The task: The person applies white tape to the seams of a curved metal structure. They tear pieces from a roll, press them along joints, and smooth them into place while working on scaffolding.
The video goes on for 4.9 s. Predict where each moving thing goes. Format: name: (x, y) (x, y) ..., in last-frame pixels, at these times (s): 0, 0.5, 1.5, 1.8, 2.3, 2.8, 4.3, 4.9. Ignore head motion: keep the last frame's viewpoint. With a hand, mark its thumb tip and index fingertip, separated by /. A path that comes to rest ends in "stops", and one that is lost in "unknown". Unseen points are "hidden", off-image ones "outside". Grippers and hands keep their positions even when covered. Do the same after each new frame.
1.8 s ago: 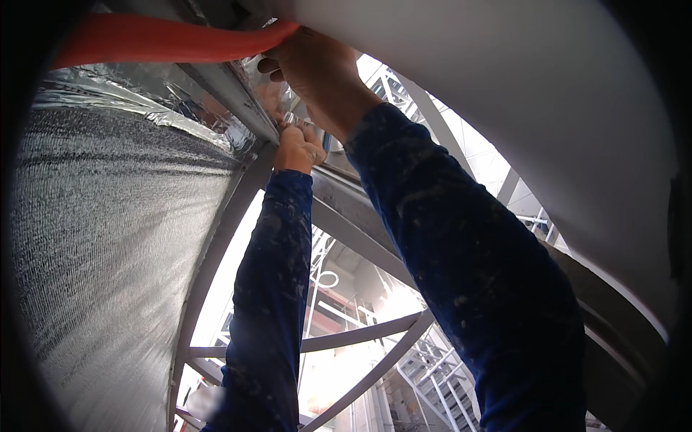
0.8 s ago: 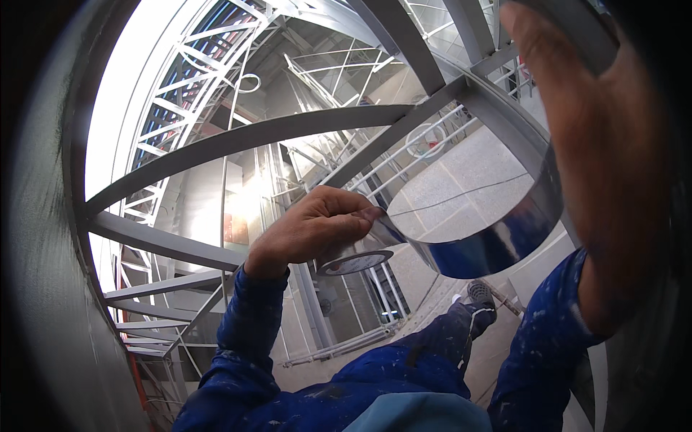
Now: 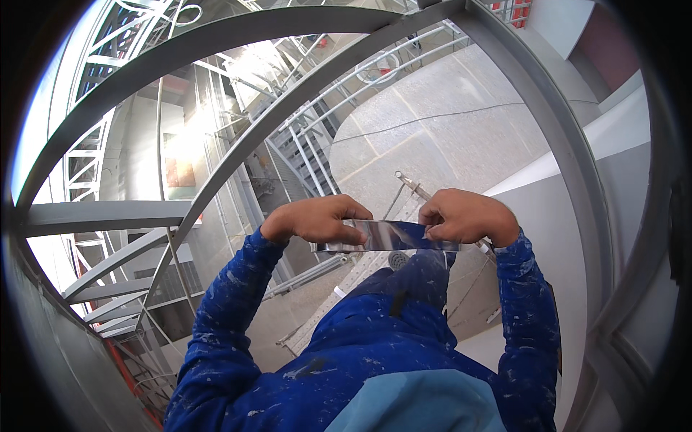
roll of silver foil tape: (342, 242) (346, 251) (348, 260) (346, 262) (343, 269) (344, 276) (330, 278) (325, 275)
foil tape strip with white backing: (402, 235) (411, 249) (389, 257) (389, 259) (387, 265) (387, 260) (377, 266) (376, 266)
left hand: (367, 244)/(371, 238) (376, 233)/(368, 240) (370, 239)/(363, 248) (369, 238)/(362, 250) (371, 251)/(369, 264) (371, 262)/(365, 265) (359, 262)/(353, 266) (352, 273)/(352, 270)
right hand: (422, 240)/(424, 226) (382, 241)/(394, 238) (371, 243)/(387, 245) (374, 244)/(386, 246) (375, 257)/(387, 259) (370, 272)/(384, 270) (358, 270)/(378, 276) (355, 271)/(371, 278)

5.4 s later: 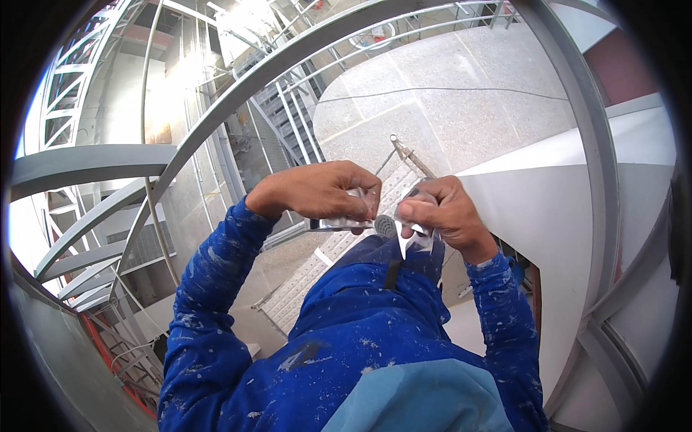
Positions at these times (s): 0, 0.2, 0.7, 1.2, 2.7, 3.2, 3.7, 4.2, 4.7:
roll of silver foil tape: (341, 220) (332, 210) (343, 234) (354, 245) hidden hidden hidden hidden hidden
foil tape strip with white backing: (412, 225) (406, 225) (403, 199) (403, 199) (451, 157) (461, 150) (448, 150) (438, 161) (421, 145)
left hand: (372, 219)/(364, 219) (347, 218)/(347, 211) (348, 236)/(333, 216) (361, 245)/(352, 248) (446, 167)/(442, 151) (450, 149)/(439, 132) (444, 159)/(445, 155) (418, 161)/(421, 148) (415, 178)/(437, 158)
right hand: (399, 209)/(401, 221) (408, 201)/(408, 213) (416, 192)/(415, 192) (402, 210)/(403, 211) (460, 145)/(461, 138) (469, 155)/(474, 145) (449, 174)/(456, 148) (446, 155)/(449, 143) (454, 162)/(441, 160)

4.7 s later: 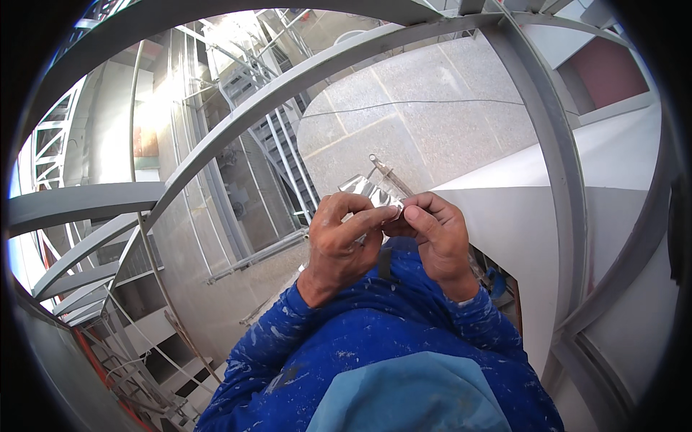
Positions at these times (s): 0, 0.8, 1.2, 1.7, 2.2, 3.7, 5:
foil tape strip with white backing: (378, 195) (392, 227) (390, 215) (433, 209) (424, 203) (410, 213) (388, 202)
left hand: (374, 224)/(392, 209) (386, 221)/(381, 209) (399, 226)/(380, 201) (378, 255)/(372, 249) (344, 228)/(354, 250) (364, 232)/(369, 258) (378, 213)/(378, 212)
right hand: (408, 210)/(398, 207) (402, 225)/(406, 221) (407, 219)/(411, 214) (529, 157)/(527, 152) (529, 157)/(529, 155) (450, 188)/(463, 154) (389, 218)/(392, 214)

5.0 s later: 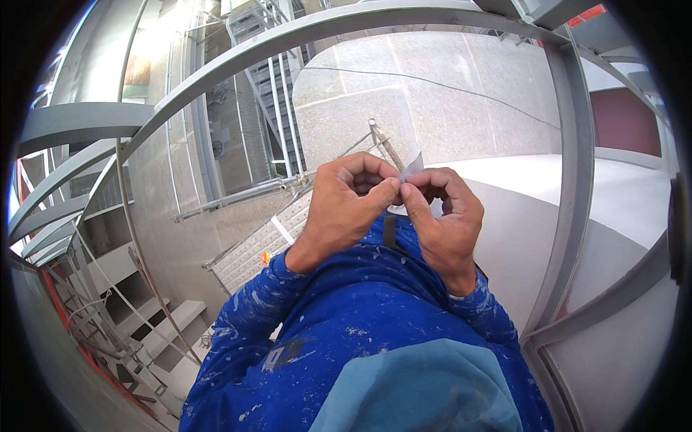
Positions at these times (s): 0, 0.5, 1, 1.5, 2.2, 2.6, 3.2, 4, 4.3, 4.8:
left hand: (396, 181)/(394, 179) (387, 180)/(389, 180) (380, 180)/(383, 182) (388, 186)/(389, 184) (401, 192)/(401, 189) (399, 189)/(400, 188) (396, 194)/(394, 191) (394, 192)/(392, 190) (395, 194)/(393, 190) (395, 197)/(397, 194)

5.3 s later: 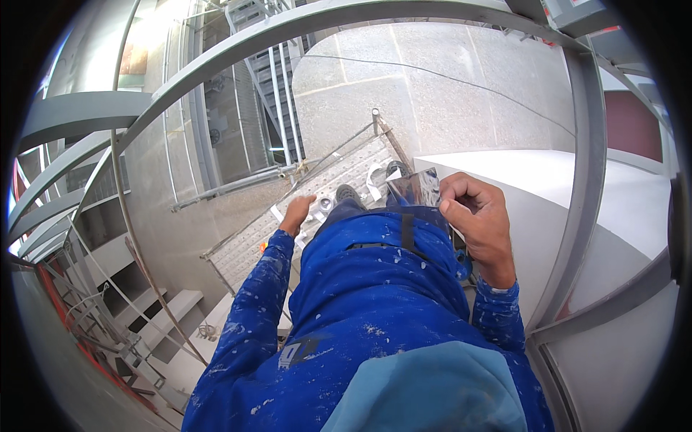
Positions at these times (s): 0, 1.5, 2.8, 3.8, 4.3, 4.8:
foil tape strip with white backing: (414, 190) (402, 184) (410, 175) (415, 181) (407, 188) (406, 182)
left hand: (317, 196)/(314, 202) (350, 188)/(346, 186) (402, 189)/(399, 183) (407, 197)/(405, 190) (402, 190)/(400, 192) (404, 192)/(398, 189)
right hand: (443, 203)/(444, 208) (428, 197)/(429, 199) (416, 190)/(416, 187) (419, 195)/(418, 196) (418, 200)/(415, 197) (411, 194)/(411, 194)

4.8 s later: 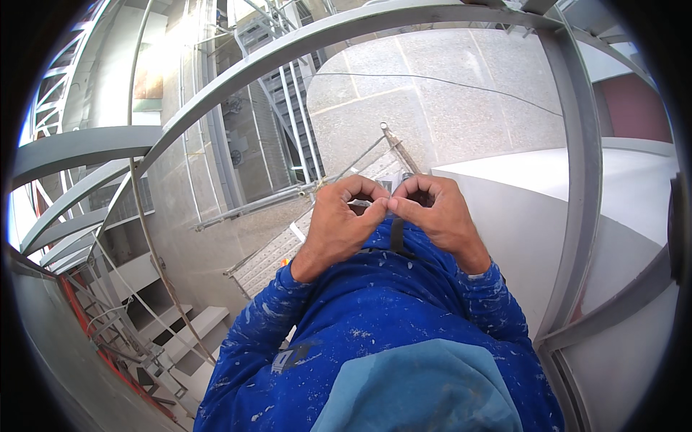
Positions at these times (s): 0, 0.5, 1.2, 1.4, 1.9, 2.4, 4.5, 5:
foil tape strip with white backing: (387, 191) (391, 196) (382, 189) (380, 187) (395, 162) (442, 93) hidden hidden
left hand: (386, 201)/(382, 199) (383, 199)/(385, 194) (375, 184)/(374, 186) (366, 171)/(368, 176) (385, 144)/(377, 148) (439, 88)/(421, 90) unknown
right hand: (390, 202)/(394, 203) (396, 193)/(400, 195) (389, 190)/(391, 190) (392, 191)/(392, 192) (391, 155)/(399, 144) (452, 104)/(451, 89) unknown

